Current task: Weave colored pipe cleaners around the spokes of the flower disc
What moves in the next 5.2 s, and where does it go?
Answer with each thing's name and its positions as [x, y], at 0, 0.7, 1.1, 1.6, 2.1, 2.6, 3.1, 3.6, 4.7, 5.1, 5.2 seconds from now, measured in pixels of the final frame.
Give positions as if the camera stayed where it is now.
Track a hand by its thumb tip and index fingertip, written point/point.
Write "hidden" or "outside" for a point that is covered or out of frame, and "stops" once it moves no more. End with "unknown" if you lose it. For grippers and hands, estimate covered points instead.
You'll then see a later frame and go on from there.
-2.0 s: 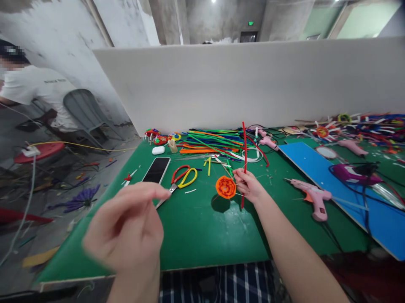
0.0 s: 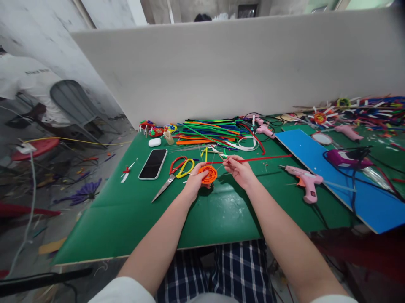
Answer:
red pipe cleaner: [256, 159] [258, 162] [259, 164] [260, 166] [261, 166] [263, 171] stops
right hand: [231, 160]/[229, 157] [222, 167]/[219, 165] [221, 168]/[217, 165] [223, 166]/[219, 164] [222, 168]/[218, 164] stops

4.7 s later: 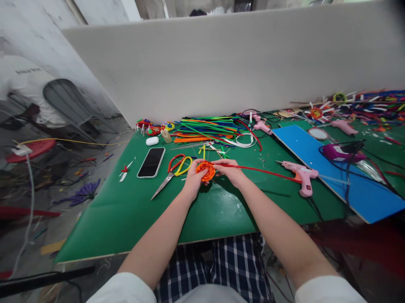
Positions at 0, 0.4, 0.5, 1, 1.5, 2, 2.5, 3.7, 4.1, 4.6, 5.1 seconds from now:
red pipe cleaner: [258, 170] [258, 169] [258, 169] [260, 173] [261, 173] [265, 172] [264, 167] [261, 160] [262, 159] [260, 159] [259, 159]
orange woven flower disc with spokes: [206, 172] [207, 171] [206, 172] [206, 172] [208, 171] [209, 171] [208, 172] [217, 183] [217, 186] [219, 190] [221, 191]
left hand: [209, 169]/[205, 162] [210, 169]/[207, 163] [210, 169]/[207, 163] [210, 169]/[206, 163] [211, 169]/[208, 162] [213, 172]/[209, 162] [209, 170]/[207, 164] [208, 175]/[211, 175] [212, 179]/[211, 178] [214, 184]/[213, 183] [215, 185]/[214, 187]
right hand: [215, 167]/[212, 163] [217, 166]/[213, 162] [217, 166]/[213, 162] [215, 167]/[213, 165] [216, 165]/[215, 165] [217, 164]/[217, 164] [216, 167]/[215, 166] [219, 173]/[219, 173] [219, 176]/[218, 176] [218, 180]/[218, 180] [218, 179]/[218, 179]

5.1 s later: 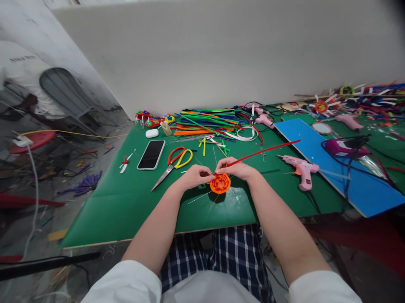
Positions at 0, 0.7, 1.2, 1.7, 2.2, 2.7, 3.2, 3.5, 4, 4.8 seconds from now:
red pipe cleaner: [259, 152] [256, 153] [254, 152] [248, 149] [249, 146] [261, 149] [265, 154] [265, 154] [265, 151] [259, 159]
orange woven flower disc with spokes: [220, 183] [219, 185] [218, 187] [220, 182] [218, 182] [216, 169] [219, 159] [215, 161] [213, 161] [210, 160]
left hand: [215, 177]/[213, 179] [214, 179]/[213, 182] [213, 180]/[211, 186] [215, 176]/[212, 182] [214, 176]/[210, 182] [205, 157]/[210, 157] [205, 161]/[215, 152] [215, 168]/[215, 153] [214, 166]/[213, 154] [213, 166]/[213, 153]
right hand: [218, 172]/[218, 172] [217, 175]/[216, 174] [215, 176]/[214, 175] [216, 171]/[216, 172] [216, 172]/[216, 172] [219, 158]/[219, 159] [224, 151]/[224, 152] [221, 153]/[221, 154] [221, 154]/[221, 155] [221, 158]/[218, 156]

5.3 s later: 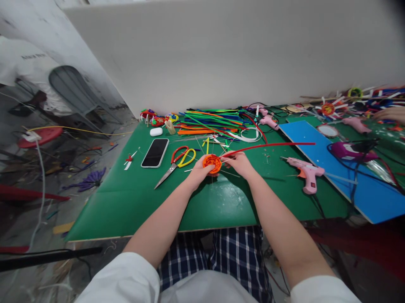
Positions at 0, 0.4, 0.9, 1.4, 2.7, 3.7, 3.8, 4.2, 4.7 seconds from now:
red pipe cleaner: [266, 145] [266, 155] [245, 119] [171, 177] [173, 183] [176, 183] [175, 184] [172, 182] [176, 182]
left hand: [217, 165]/[216, 155] [214, 162]/[213, 158] [214, 163]/[213, 159] [216, 164]/[216, 160] stops
right hand: [223, 159]/[220, 158] [220, 161]/[220, 160] [220, 161]/[219, 162] [218, 163]/[220, 162] stops

